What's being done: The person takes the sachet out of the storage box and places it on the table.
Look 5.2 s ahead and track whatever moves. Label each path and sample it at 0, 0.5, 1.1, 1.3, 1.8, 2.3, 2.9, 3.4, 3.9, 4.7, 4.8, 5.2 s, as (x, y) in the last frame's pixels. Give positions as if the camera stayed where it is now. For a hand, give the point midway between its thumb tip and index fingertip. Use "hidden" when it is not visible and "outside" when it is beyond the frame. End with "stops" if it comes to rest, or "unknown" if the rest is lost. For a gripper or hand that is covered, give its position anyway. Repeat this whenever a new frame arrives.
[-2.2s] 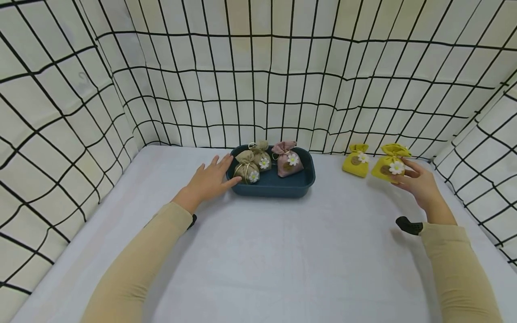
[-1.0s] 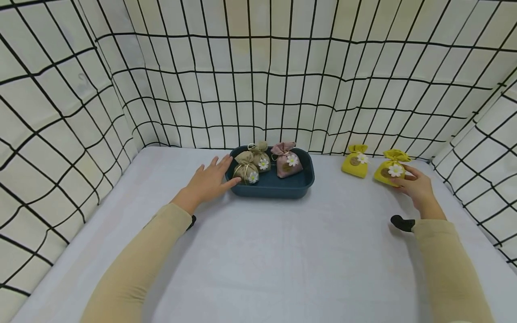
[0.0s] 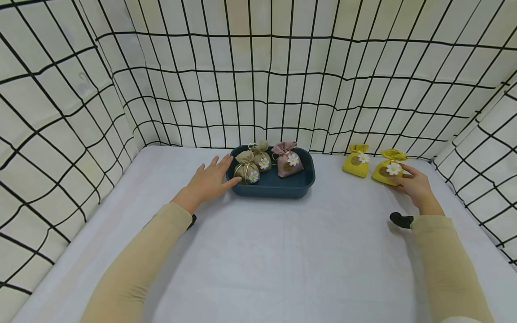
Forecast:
right hand: (385, 171) (387, 171) (391, 173) (395, 172) (400, 172) (398, 169) (392, 166) (379, 165) (365, 165) (331, 166) (328, 165) (316, 161)

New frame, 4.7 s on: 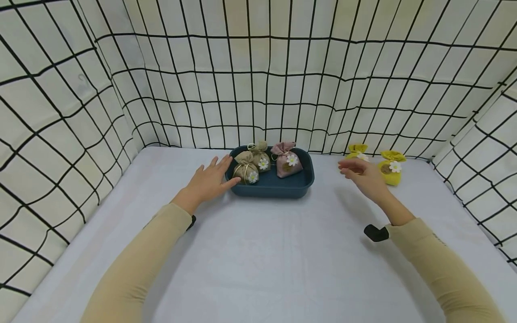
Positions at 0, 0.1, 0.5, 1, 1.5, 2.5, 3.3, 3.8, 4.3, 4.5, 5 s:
right hand: (330, 167) (327, 166) (315, 161) (302, 156) (289, 156) (282, 152) (275, 160) stops

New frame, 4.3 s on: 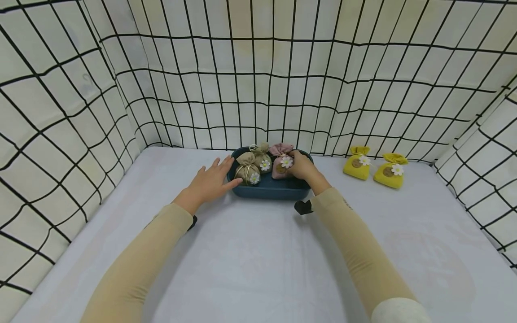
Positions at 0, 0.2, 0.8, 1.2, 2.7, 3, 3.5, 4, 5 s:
pink sachet with white flower: (282, 163) (282, 163) (281, 164) (281, 165) (292, 154) (295, 154) (299, 156) (306, 155) (324, 158)
right hand: (276, 161) (276, 162) (276, 162) (275, 161) (288, 152) (291, 152) (295, 155) (303, 154) (321, 157)

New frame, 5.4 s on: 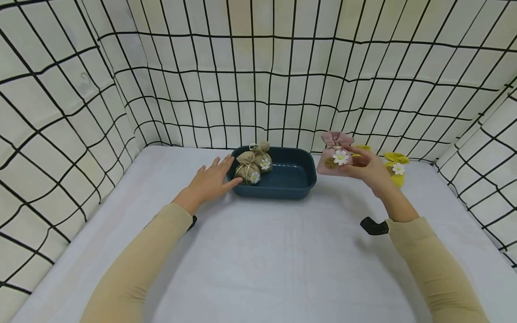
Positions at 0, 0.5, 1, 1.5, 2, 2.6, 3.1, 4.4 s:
pink sachet with white flower: (335, 157) (349, 158) (360, 161) (367, 163) (375, 163) (389, 165) (397, 166) (427, 174)
right hand: (332, 156) (346, 158) (355, 161) (364, 163) (372, 163) (384, 165) (393, 165) (423, 175)

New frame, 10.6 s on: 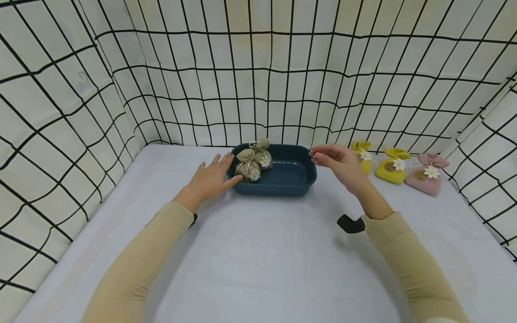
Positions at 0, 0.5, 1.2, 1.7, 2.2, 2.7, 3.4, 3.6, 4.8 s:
right hand: (303, 153) (277, 162) (263, 159) (252, 162) (246, 163) (244, 164) (246, 171) (245, 171) (241, 171)

